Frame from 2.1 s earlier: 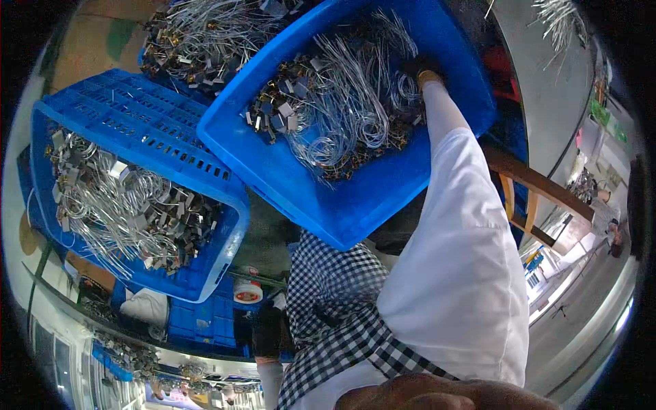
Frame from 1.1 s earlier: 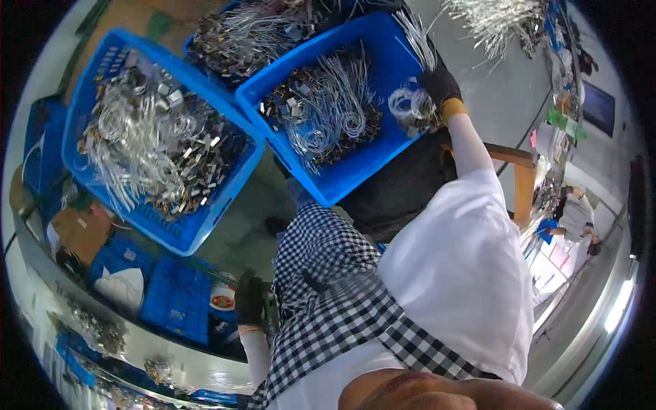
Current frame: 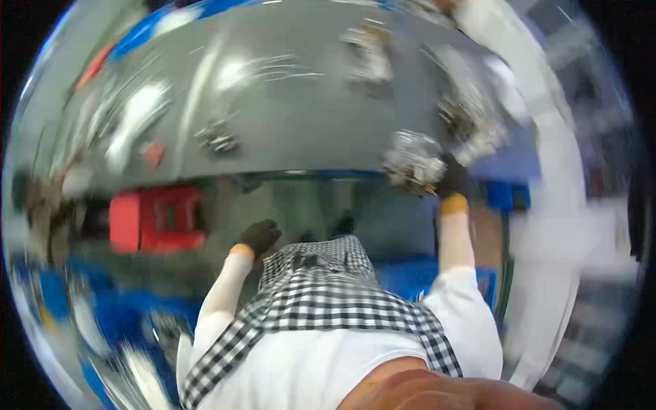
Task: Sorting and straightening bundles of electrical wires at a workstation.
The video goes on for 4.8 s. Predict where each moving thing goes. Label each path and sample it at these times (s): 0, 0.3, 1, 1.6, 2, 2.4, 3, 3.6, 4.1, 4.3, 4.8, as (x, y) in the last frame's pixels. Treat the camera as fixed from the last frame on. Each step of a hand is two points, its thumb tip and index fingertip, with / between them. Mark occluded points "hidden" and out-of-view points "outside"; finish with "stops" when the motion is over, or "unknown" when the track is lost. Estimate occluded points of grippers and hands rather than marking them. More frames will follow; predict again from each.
small silver wire bundle: (428, 164) (390, 115) (370, 75) stops
left hand: (279, 237)/(277, 230) (286, 251)/(280, 247) (287, 221)/(289, 213) (318, 198)/(327, 203) (342, 257)/(347, 263) (358, 283)/(359, 284) (368, 299)/(368, 298) (353, 294)/(353, 294) (336, 287)/(337, 286) (331, 286)/(333, 284) (344, 297)/(346, 296)
right hand: (442, 156)/(435, 148) (382, 118)/(382, 116) (422, 177)/(422, 171) (341, 366)/(341, 365) (355, 373)/(354, 376) (364, 369)/(359, 375) (366, 364)/(363, 368) (357, 358)/(358, 364) (364, 358)/(363, 367) (361, 355)/(359, 365) (361, 361)/(357, 368)

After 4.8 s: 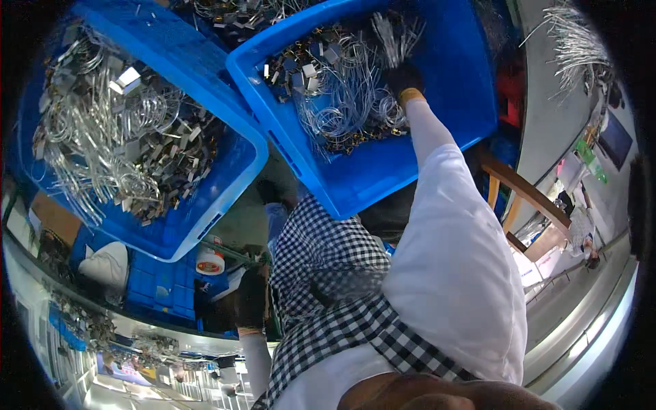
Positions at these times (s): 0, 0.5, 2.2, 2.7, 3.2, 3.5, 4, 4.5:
long looped silver wire bundle: (395, 78) (434, 81) (473, 124) (515, 186) (171, 396) (148, 371) (158, 336) (158, 361)
left hand: (262, 287)/(259, 273) (263, 283)/(263, 273) (453, 129)/(453, 117) (491, 196)/(510, 174) (183, 374)/(174, 370) (155, 354)/(148, 351) (161, 342)/(159, 338) (190, 352)/(185, 349)
right hand: (382, 69)/(400, 61) (425, 71)/(435, 63) (473, 118)/(472, 112) (513, 170)/(516, 149) (178, 380)/(132, 384) (160, 372)/(139, 368) (155, 338)/(142, 333) (166, 313)/(156, 304)

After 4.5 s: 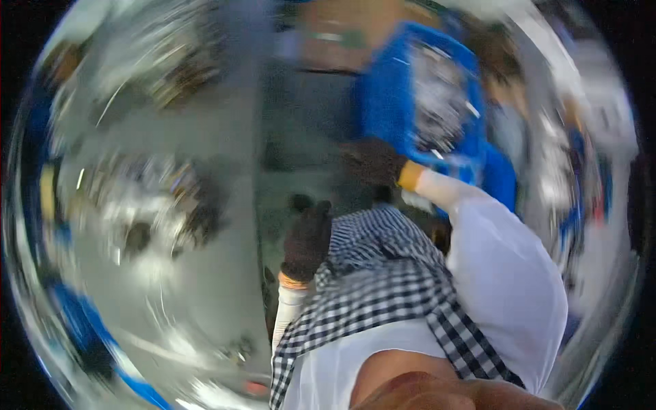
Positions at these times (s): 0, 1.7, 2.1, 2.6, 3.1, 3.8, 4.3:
tangled silver wire bundle with connectors: hidden (446, 182) (458, 187) (473, 184) (471, 183) (479, 189) (507, 184)
left hand: (318, 224)/(318, 213) (435, 210)/(435, 202) (443, 202)/(437, 196) (448, 198)/(444, 192) (460, 178)/(447, 165) (458, 195)/(461, 193) (507, 191)/(490, 188)
right hand: (351, 168)/(348, 156) (442, 191)/(438, 190) (458, 191)/(452, 189) (475, 191)/(470, 191) (464, 197)/(460, 196) (481, 201)/(476, 198) (514, 206)/(504, 206)

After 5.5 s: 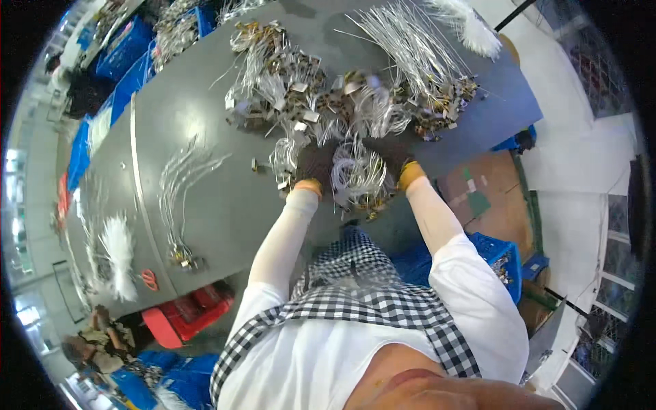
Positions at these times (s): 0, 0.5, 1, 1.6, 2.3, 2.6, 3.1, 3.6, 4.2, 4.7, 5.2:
tangled silver wire bundle with connectors: (359, 141) (368, 93) (399, 138) outside outside outside outside outside outside outside hidden
solid blue plastic bin: (400, 341) (400, 341) (400, 341) (400, 341) (414, 354) (411, 358) (432, 381) (439, 382) (426, 345) (369, 294) (323, 297)
left hand: (338, 146)/(331, 140) (308, 123)/(290, 128) (306, 147)/(293, 127) (363, 313)/(371, 308) (396, 330)/(400, 334) (411, 349)/(414, 349) (439, 401)/(438, 398) (428, 402)/(432, 399) (378, 367)/(386, 361) (325, 328)/(335, 328) (288, 334)/(299, 329)
right hand: (368, 141)/(372, 135) (325, 130)/(333, 128) (400, 177)/(398, 170) (311, 330)/(311, 327) (369, 371)/(369, 370) (387, 375)/(383, 374) (403, 406)/(402, 403) (399, 405)/(399, 399) (413, 398)/(431, 399) (388, 347)/(412, 337) (355, 331)/(367, 317)

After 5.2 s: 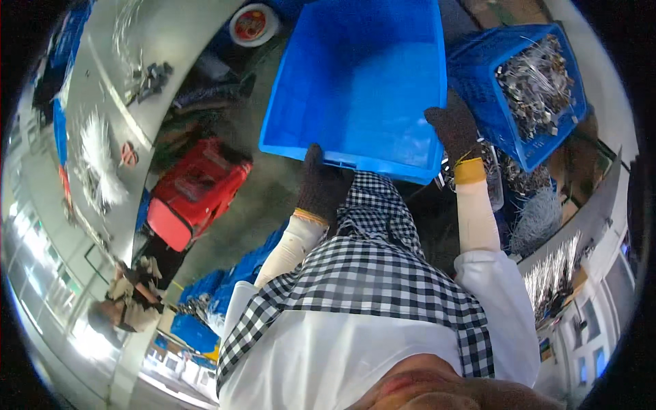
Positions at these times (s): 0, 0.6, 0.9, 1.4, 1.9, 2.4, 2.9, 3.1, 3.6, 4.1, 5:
solid blue plastic bin: (359, 87) (282, 126) (266, 118) (282, 91) (284, 84) (288, 88) (282, 92) (286, 88) (296, 110) (280, 133) (280, 146)
left hand: (316, 147)/(334, 137) (289, 193)/(301, 183) (293, 174)/(300, 164) (293, 142)/(306, 130) (304, 129)/(309, 123) (321, 136)/(315, 135) (295, 137)/(298, 132) (294, 143)/(303, 131) (303, 162)/(313, 149) (300, 161)/(302, 157) (307, 117)/(295, 120)
right hand: (428, 111)/(437, 89) (338, 118)/(343, 87) (328, 92)/(325, 61) (332, 65)/(328, 39) (318, 61)/(316, 50) (311, 62)/(309, 45) (300, 68)/(292, 48) (308, 68)/(299, 44) (309, 94)/(306, 68) (315, 102)/(311, 91) (360, 130)/(356, 125)

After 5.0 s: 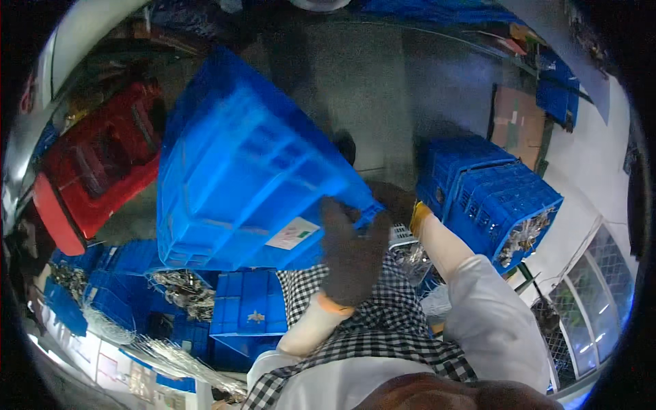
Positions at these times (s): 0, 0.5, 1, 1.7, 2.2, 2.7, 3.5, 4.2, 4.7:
solid blue plastic bin: (256, 174) (328, 117) (311, 140) (319, 123) (313, 127) (270, 127) (305, 136) (321, 145) (314, 150)
left hand: (376, 213)/(347, 198) (420, 149)/(402, 121) (392, 184)/(386, 171) (380, 184)/(371, 166) (319, 145)/(305, 144) (247, 155)/(242, 153) (225, 238)/(240, 224) (277, 246)/(281, 234) (274, 246)/(287, 234)
right hand: (365, 206)/(359, 193) (365, 200)/(362, 188) (381, 184)/(381, 175) (367, 191)/(360, 181) (359, 189)/(355, 179) (306, 216)/(300, 212) (356, 210)/(352, 201) (398, 181)/(398, 154) (403, 172)/(397, 159)

